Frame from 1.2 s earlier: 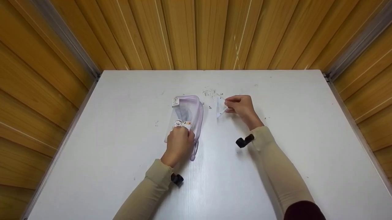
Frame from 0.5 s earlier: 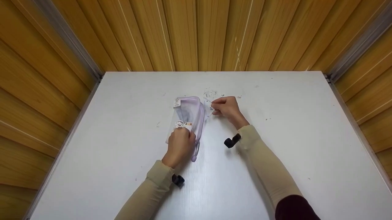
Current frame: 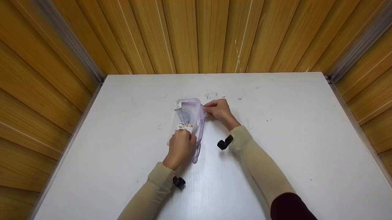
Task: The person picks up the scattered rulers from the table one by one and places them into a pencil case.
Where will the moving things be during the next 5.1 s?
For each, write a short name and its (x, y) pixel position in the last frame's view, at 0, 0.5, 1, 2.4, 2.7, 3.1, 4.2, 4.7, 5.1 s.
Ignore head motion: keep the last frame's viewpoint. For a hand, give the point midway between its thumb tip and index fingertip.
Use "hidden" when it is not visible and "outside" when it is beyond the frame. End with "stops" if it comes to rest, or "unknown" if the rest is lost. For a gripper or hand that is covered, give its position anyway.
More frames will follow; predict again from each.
clear triangle ruler: (201, 112) (194, 114) (190, 114) (187, 115) stops
right hand: (207, 110) (202, 112) (197, 113) (199, 117) (199, 116) (196, 116) (202, 111) (212, 109) (217, 107)

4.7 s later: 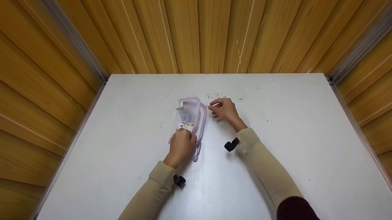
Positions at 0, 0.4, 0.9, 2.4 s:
right hand: (213, 109) (217, 107) (222, 107) (228, 108)

